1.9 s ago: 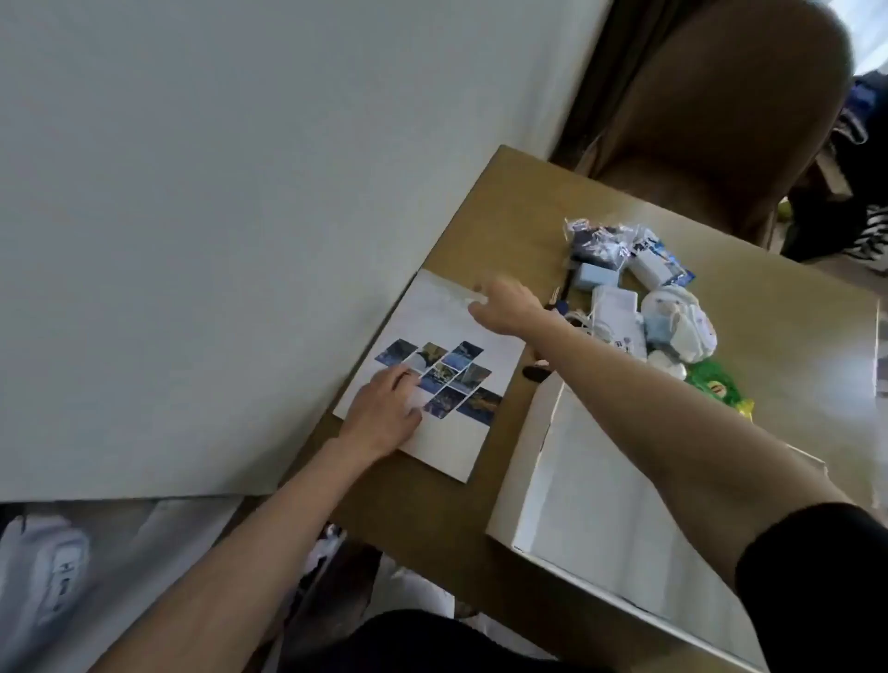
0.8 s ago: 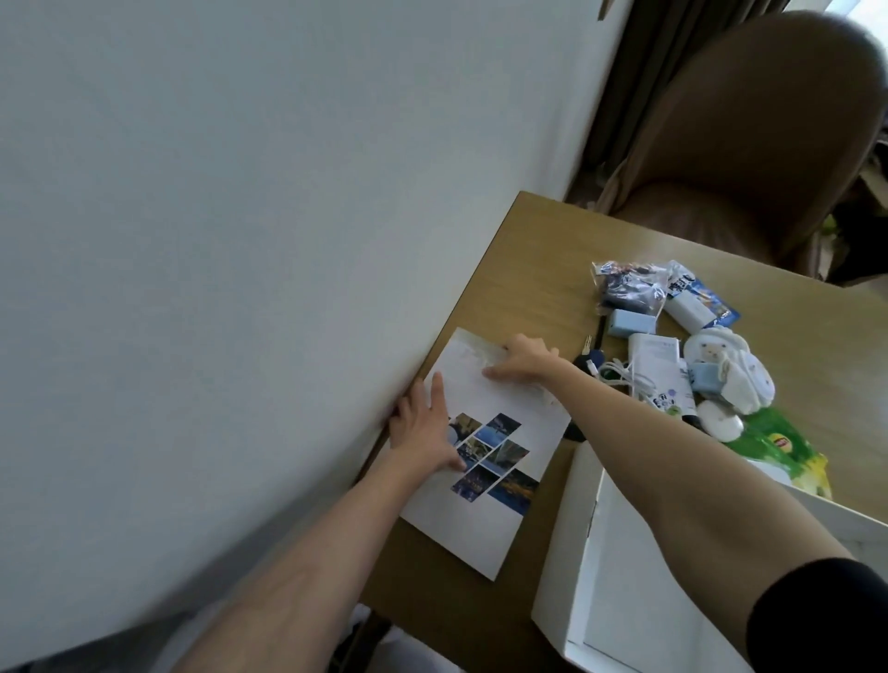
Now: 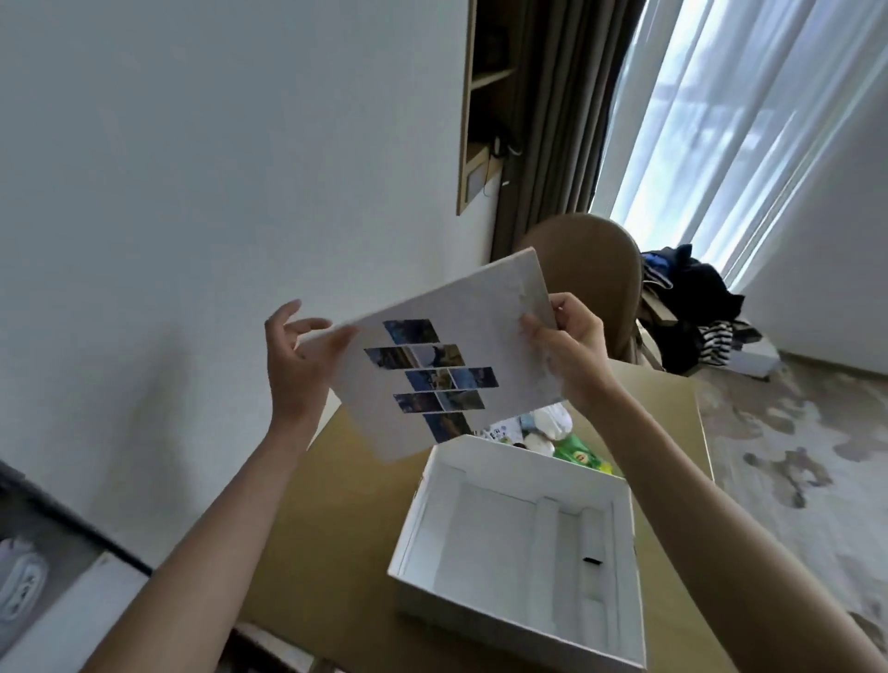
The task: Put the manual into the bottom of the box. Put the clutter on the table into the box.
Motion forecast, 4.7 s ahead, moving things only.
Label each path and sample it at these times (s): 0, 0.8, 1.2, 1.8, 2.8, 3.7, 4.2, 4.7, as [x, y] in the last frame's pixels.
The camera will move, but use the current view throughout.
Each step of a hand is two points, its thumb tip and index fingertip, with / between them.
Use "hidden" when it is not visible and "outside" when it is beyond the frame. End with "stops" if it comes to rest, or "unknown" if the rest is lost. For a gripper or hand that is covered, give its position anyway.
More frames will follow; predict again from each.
white manual with photo cover: [433, 361] [513, 533] [511, 541] [506, 553] [496, 559] stops
white rectangular pack with green print: [502, 430] [502, 430] [502, 430] [502, 430] [502, 430] [501, 433] [516, 406] [513, 432]
white oval case: [538, 444] [538, 444] [538, 444] [538, 444] [538, 444] [556, 446] [569, 411] [573, 417]
left hand: [351, 325]/[306, 302] [456, 472]/[448, 405] [463, 471]/[473, 435] [469, 583]/[478, 506] [479, 406]/[489, 408] [488, 422]/[520, 421] [498, 410]/[521, 387] [502, 460]/[504, 409]
right hand: [522, 316]/[528, 310] [602, 531]/[630, 479] [595, 514]/[615, 490] [539, 588]/[549, 534] [549, 420]/[550, 416] [542, 439]/[558, 442] [552, 411]/[578, 418] [561, 421]/[567, 413]

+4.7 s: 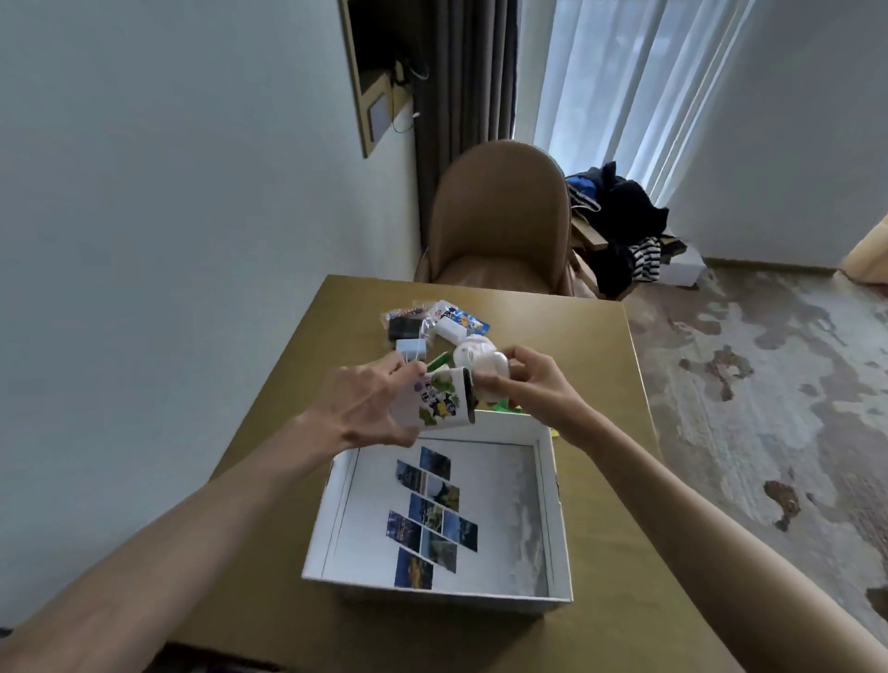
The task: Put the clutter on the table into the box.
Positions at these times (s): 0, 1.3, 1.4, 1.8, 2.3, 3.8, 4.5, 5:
white rectangular pack with green print: [431, 398] [420, 456] [422, 456] [419, 464] [412, 465] stops
white oval case: [491, 372] [499, 457] [501, 457] [503, 471] stops
green sausage stick: [440, 361] [440, 361] [440, 361] [440, 361] [440, 361] [434, 334] [419, 405] [420, 528]
white tube with black cap: [451, 387] [451, 387] [451, 387] [451, 387] [451, 387] [478, 363] [476, 397] [486, 498]
left hand: [420, 432]/[418, 376] [384, 463]/[410, 433] [379, 466]/[409, 435] [353, 484]/[407, 445] [389, 418]/[400, 409] [434, 345]/[431, 341] [416, 420]/[419, 400] [406, 534]/[421, 513]
right hand: [477, 380]/[485, 369] [521, 481]/[513, 462] [527, 489]/[520, 470] [528, 519]/[526, 515] [456, 412]/[461, 411] [474, 362]/[478, 366] [476, 400]/[475, 403] [474, 504]/[489, 498]

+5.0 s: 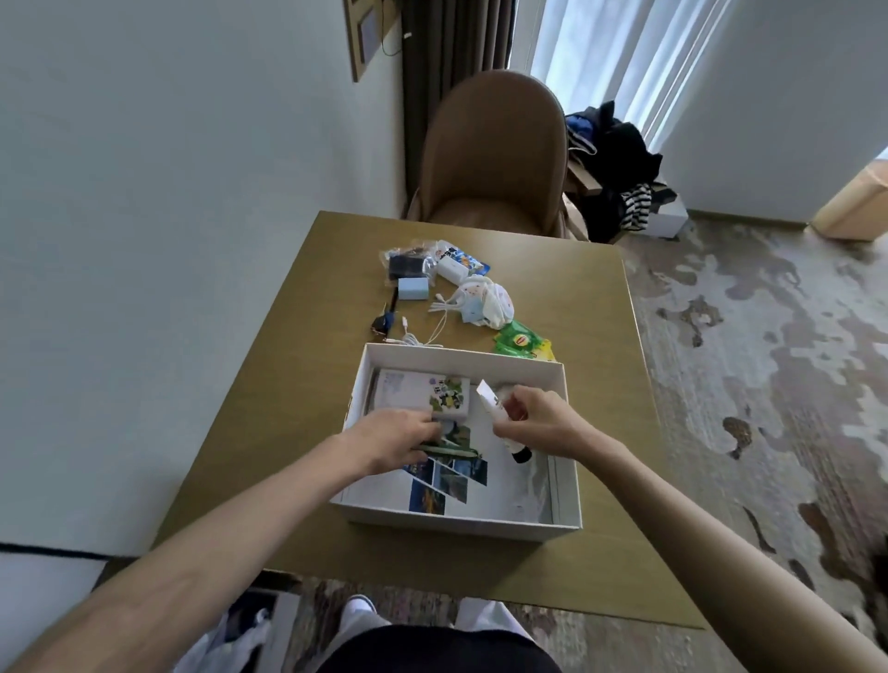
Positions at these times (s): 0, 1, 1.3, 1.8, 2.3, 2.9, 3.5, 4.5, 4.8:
green sausage stick: [438, 450] [403, 509] stops
white tube with black cap: [502, 420] [507, 515] stops
coiled white cable: [412, 340] [412, 340] [412, 340] [412, 340] [412, 341] [474, 273] [519, 300] [429, 412] [392, 427]
coiled white cable: [445, 305] [445, 305] [445, 305] [445, 305] [445, 305] [445, 305] [454, 319] [367, 360] [342, 370]
left hand: [425, 455]/[438, 436] [418, 445]/[430, 447] [420, 384]/[432, 384] [374, 328]/[383, 325] [371, 324]/[384, 324] [410, 306]/[419, 305] [457, 322]/[445, 317] [384, 361]/[363, 338] [353, 375]/[334, 348]
right hand: [492, 426]/[504, 420] [500, 456]/[493, 447] [490, 387]/[481, 379] [445, 322]/[438, 320] [416, 353]/[427, 346] [477, 274]/[469, 281] [519, 304]/[520, 305] [433, 429]/[435, 415] [399, 437]/[396, 417]

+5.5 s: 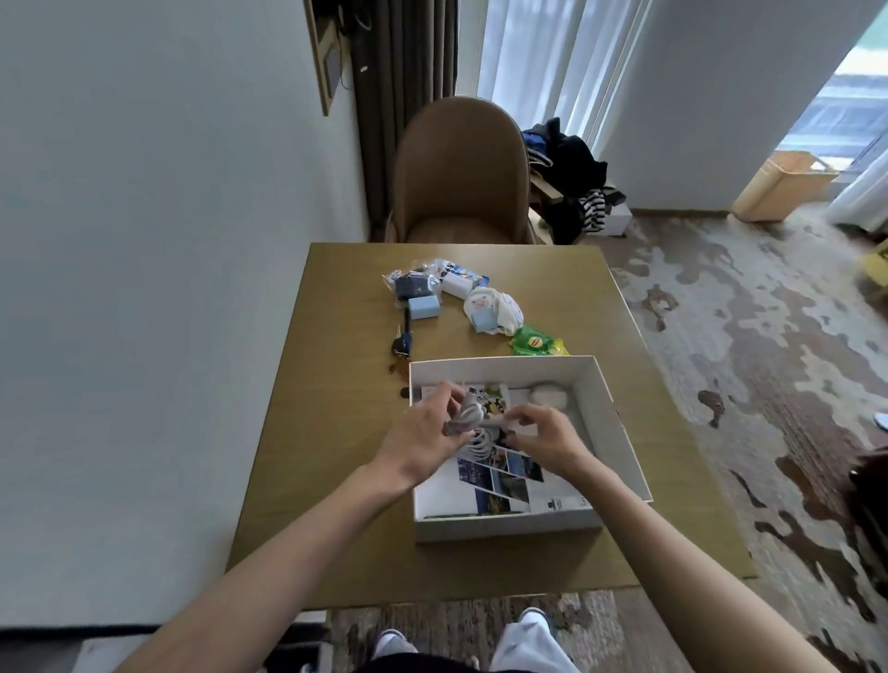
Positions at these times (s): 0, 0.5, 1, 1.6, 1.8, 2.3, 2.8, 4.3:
coiled white cable: [466, 413] [485, 454] [474, 455] [464, 452] stops
keys with brown fob: [401, 351] [401, 351] [401, 351] [401, 351] [401, 351] [402, 353] [411, 338] [553, 361]
black pen: [407, 322] [407, 322] [407, 322] [407, 322] [407, 322] [407, 322] [407, 322] [478, 375]
left hand: [475, 432]/[466, 402] [491, 473]/[493, 422] [458, 453]/[461, 442] [399, 347]/[409, 347] [388, 352]/[390, 350] [374, 351]/[376, 352] [380, 336]/[384, 338] [487, 375]/[491, 366]
right hand: [509, 437]/[504, 417] [507, 459]/[503, 454] [505, 458]/[506, 451] [483, 332]/[477, 332] [449, 343]/[440, 339] [396, 370]/[416, 357] [420, 340]/[425, 333] [542, 315]/[533, 328]

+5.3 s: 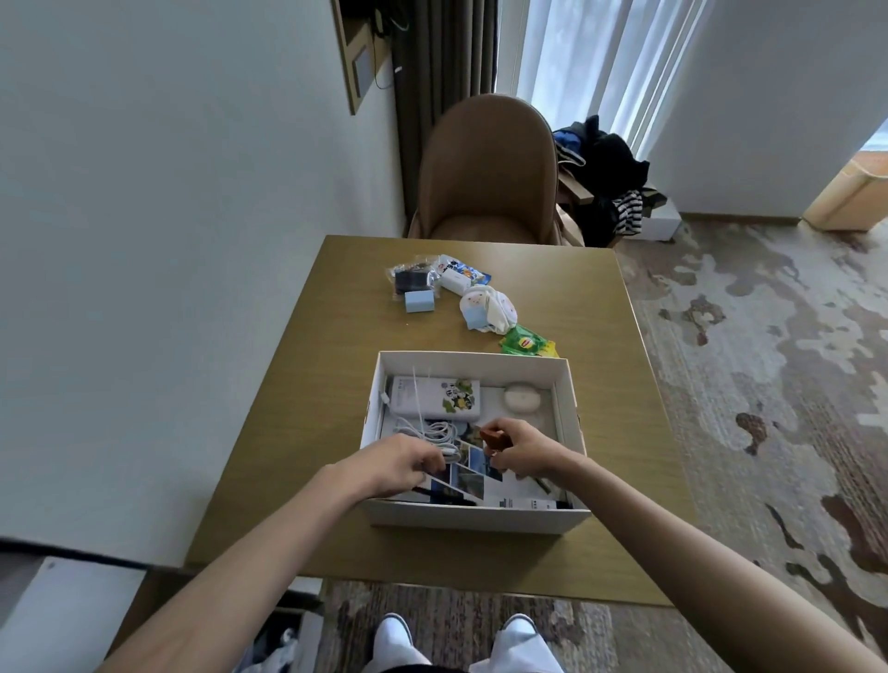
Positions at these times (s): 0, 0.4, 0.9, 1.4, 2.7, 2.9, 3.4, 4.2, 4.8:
green and yellow tea bags: [527, 344] [527, 344] [527, 344] [522, 347] [573, 323] [584, 312] [620, 352] [660, 340] [496, 354]
left hand: [421, 470]/[444, 467] [425, 443]/[441, 444] [423, 377]/[433, 373] [472, 317]/[480, 319] [559, 312]/[552, 316] [568, 303]/[567, 312] [571, 345]/[559, 337] [624, 322]/[630, 333] [484, 353]/[490, 372]
right hand: [492, 463]/[479, 435] [493, 444]/[475, 418] [516, 363]/[503, 356] [535, 335]/[533, 329] [580, 307]/[584, 301] [595, 299]/[595, 291] [624, 344]/[630, 328] [677, 346]/[685, 323] [515, 359]/[502, 338]

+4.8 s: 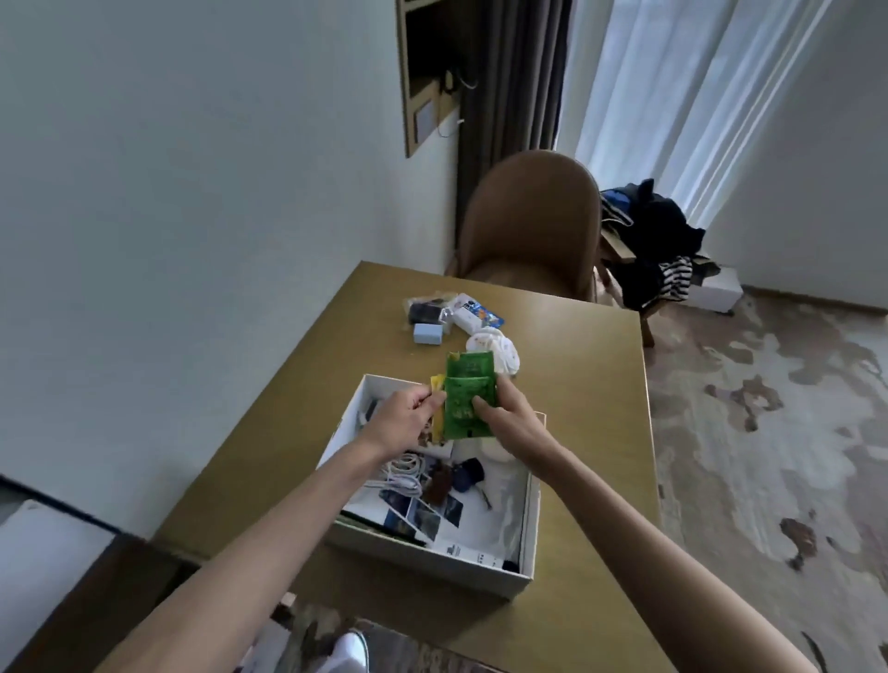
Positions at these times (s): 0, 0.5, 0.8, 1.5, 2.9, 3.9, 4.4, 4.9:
keys with brown fob: [458, 479] [458, 479] [458, 479] [474, 473] [478, 462] [465, 466] stops
green and yellow tea bags: [466, 395] [441, 424] [467, 465] [477, 524] [488, 523] stops
crumpled white cloth: [502, 351] [502, 351] [502, 351] [502, 351] [502, 351] [512, 351] [523, 356] [512, 334]
light blue charger block: [476, 356] [476, 356] [476, 356] [476, 356] [476, 356] [484, 353] [482, 344] [453, 357]
left hand: [445, 391]/[450, 411] [436, 419]/[439, 379] [457, 449]/[466, 432] [459, 488]/[476, 474] [468, 468]/[469, 463] [475, 355]/[482, 338] [485, 351]/[482, 334] [461, 369]/[457, 349]
right hand: [478, 403]/[472, 380] [453, 431]/[461, 366] [478, 462]/[475, 429] [495, 499]/[498, 493] [496, 435]/[495, 427] [520, 353]/[521, 358] [520, 355]/[529, 363] [518, 337]/[518, 342]

